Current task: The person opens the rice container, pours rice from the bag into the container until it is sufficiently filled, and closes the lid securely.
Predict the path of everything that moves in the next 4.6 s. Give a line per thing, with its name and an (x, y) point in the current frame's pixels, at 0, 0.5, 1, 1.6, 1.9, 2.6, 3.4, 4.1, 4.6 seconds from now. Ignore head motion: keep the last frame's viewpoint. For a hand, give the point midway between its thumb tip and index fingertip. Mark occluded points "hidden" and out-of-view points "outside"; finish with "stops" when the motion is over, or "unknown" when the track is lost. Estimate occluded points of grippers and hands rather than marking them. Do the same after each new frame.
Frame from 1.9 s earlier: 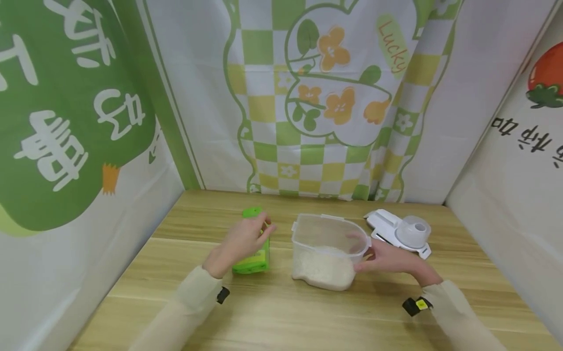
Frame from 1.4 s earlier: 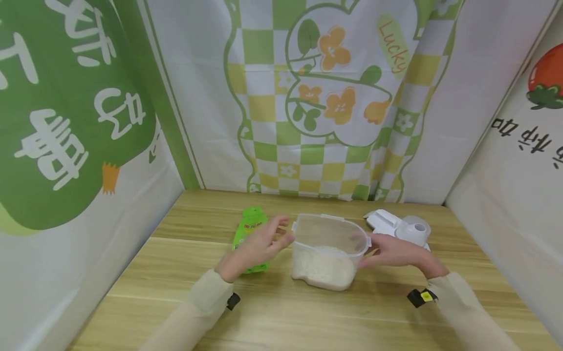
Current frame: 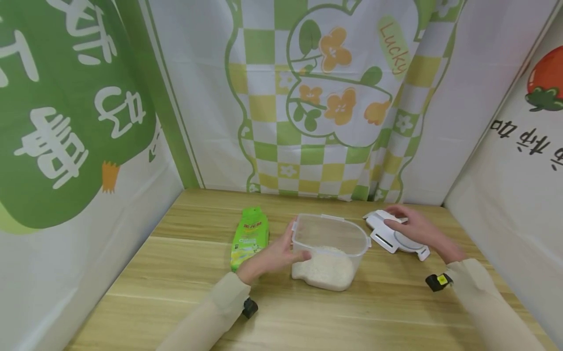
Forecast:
white lid with clear measuring cup: (394, 234) (394, 234) (394, 234) (394, 234) (394, 232) (394, 231) (395, 221) (390, 213) (382, 206)
right hand: (375, 214) (378, 213) (382, 215) (387, 220) (389, 222) (388, 220) (396, 208) (397, 198) (394, 192)

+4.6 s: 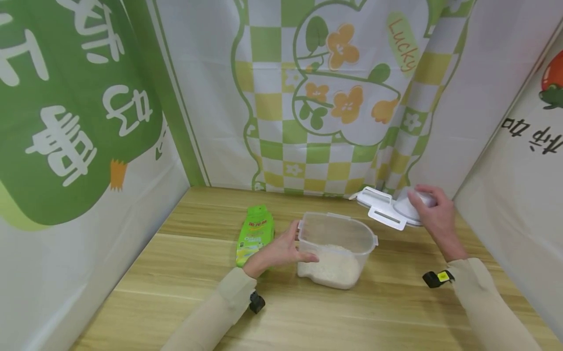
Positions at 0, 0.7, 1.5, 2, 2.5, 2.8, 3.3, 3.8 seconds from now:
white lid with clear measuring cup: (392, 208) (376, 208) (349, 219) (339, 223) stops
left hand: (305, 240) (305, 236) (305, 236) (307, 232) (308, 233) (308, 233) (307, 233) (297, 225)
right hand: (401, 192) (391, 192) (366, 202) (355, 206) (350, 210) stops

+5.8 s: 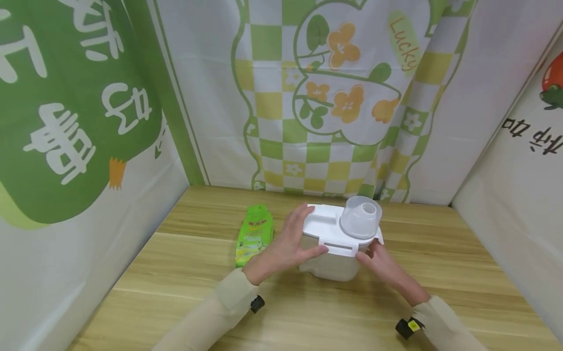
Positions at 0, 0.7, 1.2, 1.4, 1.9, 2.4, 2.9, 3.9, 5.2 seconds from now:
left hand: (312, 228) (312, 227) (312, 226) (312, 225) (312, 225) (312, 224) (313, 223) (310, 222) (303, 214)
right hand: (346, 238) (343, 239) (342, 237) (341, 236) (341, 235) (340, 233) (339, 233) (353, 231) (357, 221)

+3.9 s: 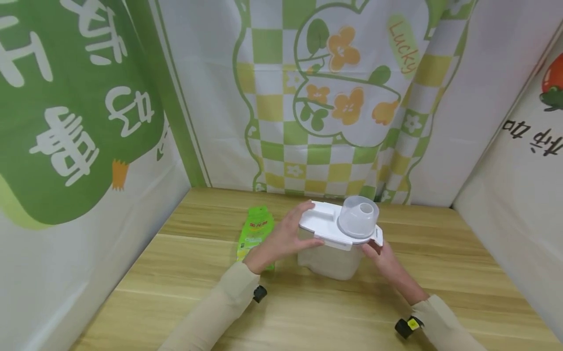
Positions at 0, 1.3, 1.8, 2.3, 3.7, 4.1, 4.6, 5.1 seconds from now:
white lid with clear measuring cup: (340, 222) (338, 220) (334, 218) (331, 216) stops
left hand: (310, 223) (304, 215) (299, 214) (297, 211) (320, 230) stops
right hand: (353, 233) (357, 222) (352, 226) (346, 230) (341, 231) stops

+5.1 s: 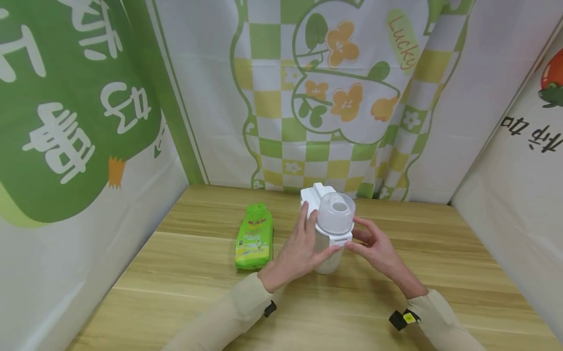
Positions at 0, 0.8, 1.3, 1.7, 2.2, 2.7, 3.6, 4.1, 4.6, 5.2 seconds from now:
white lid with clear measuring cup: (329, 212) (329, 212) (330, 213) (330, 213) (330, 214) (332, 216) (337, 223) (335, 223) (333, 222) (331, 218)
left hand: (319, 228) (318, 228) (316, 231) (315, 231) (314, 231) (311, 231) (319, 233) (315, 232) (306, 227) (301, 217)
right hand: (339, 229) (339, 230) (349, 214) (343, 206) (335, 203) (341, 207) (348, 216) (350, 220) stops

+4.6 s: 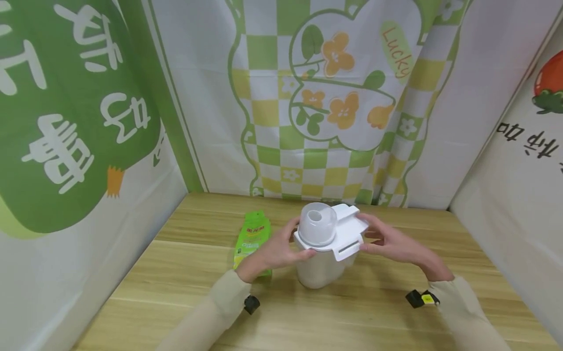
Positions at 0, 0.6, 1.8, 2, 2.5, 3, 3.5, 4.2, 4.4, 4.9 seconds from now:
right hand: (349, 228) (345, 229) (341, 229) (340, 229) (340, 229) (340, 230) (339, 232) (339, 235) stops

